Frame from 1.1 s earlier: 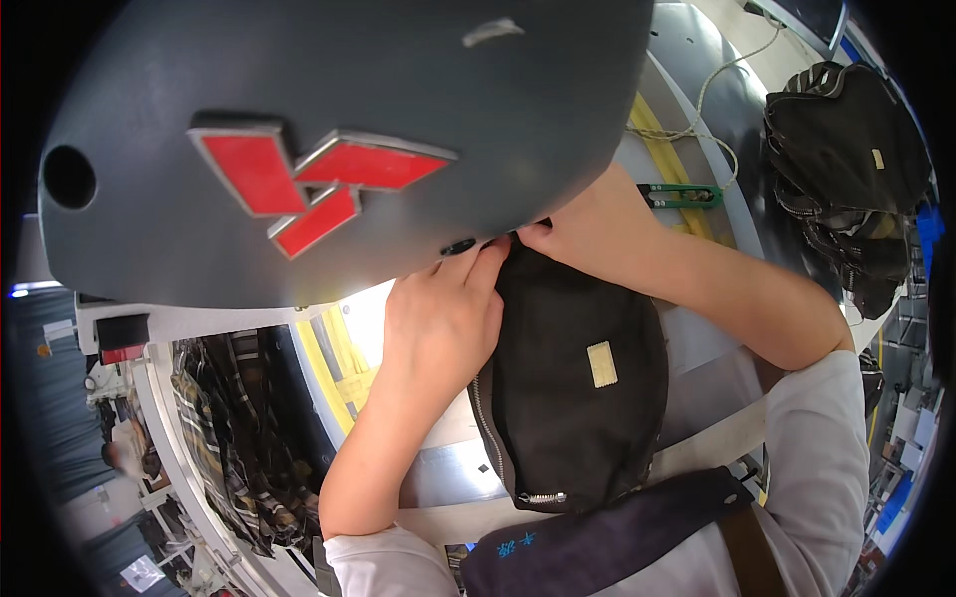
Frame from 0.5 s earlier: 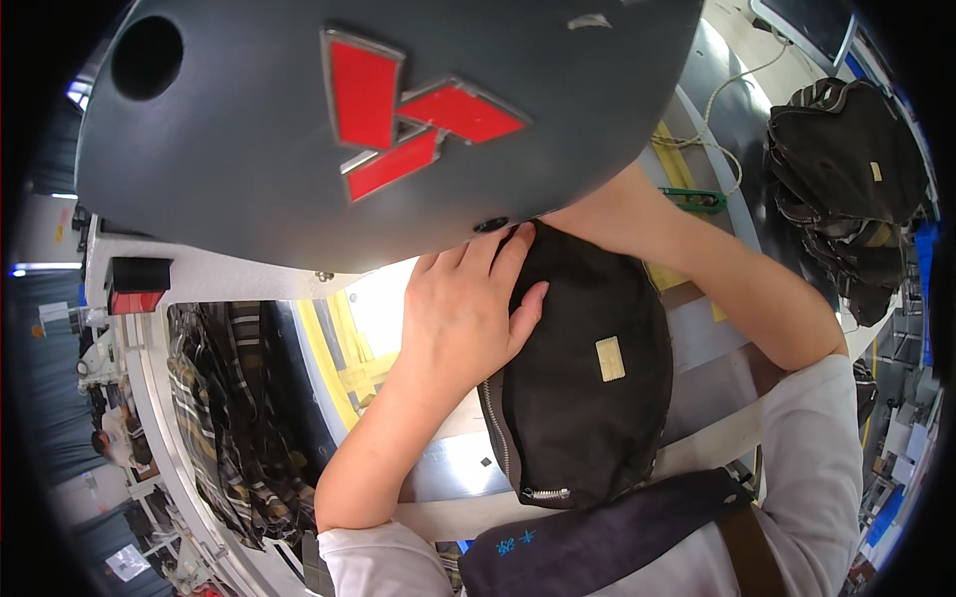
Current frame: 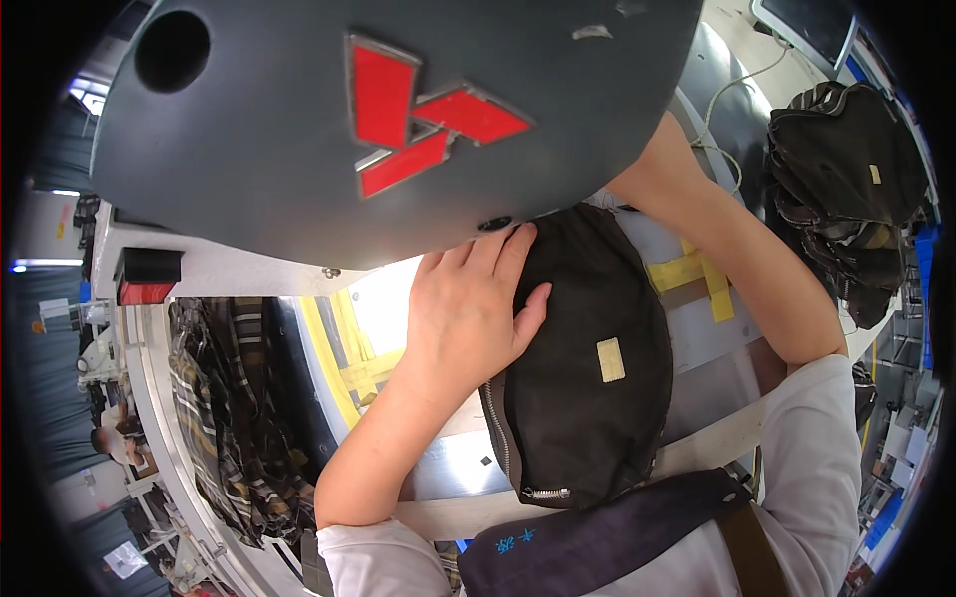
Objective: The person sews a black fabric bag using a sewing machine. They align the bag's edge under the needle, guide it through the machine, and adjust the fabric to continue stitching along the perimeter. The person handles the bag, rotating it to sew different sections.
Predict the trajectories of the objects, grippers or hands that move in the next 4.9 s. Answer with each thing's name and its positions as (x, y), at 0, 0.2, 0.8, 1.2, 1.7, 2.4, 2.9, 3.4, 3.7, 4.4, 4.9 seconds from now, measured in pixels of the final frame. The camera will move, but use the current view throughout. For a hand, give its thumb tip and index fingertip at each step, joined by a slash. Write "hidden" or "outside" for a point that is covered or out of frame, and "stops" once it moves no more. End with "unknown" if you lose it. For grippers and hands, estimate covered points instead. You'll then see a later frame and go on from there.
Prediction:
left hand: (534, 287)/(527, 230) (533, 287)/(526, 230) (535, 292)/(528, 232) (525, 294)/(526, 234) (514, 291)/(517, 239) (519, 292)/(518, 238) (516, 291)/(515, 237) (520, 292)/(516, 242) (518, 291)/(514, 245) (516, 289)/(512, 240) (513, 277)/(506, 225)
right hand: (567, 147)/(573, 139) (538, 194)/(539, 183) (554, 225)/(545, 216) (564, 243)/(553, 224) (560, 248)/(553, 229) (566, 242)/(556, 223) (565, 250)/(558, 236) (566, 252)/(562, 238) (567, 252)/(564, 238) (567, 247)/(564, 233) (562, 229)/(560, 218)

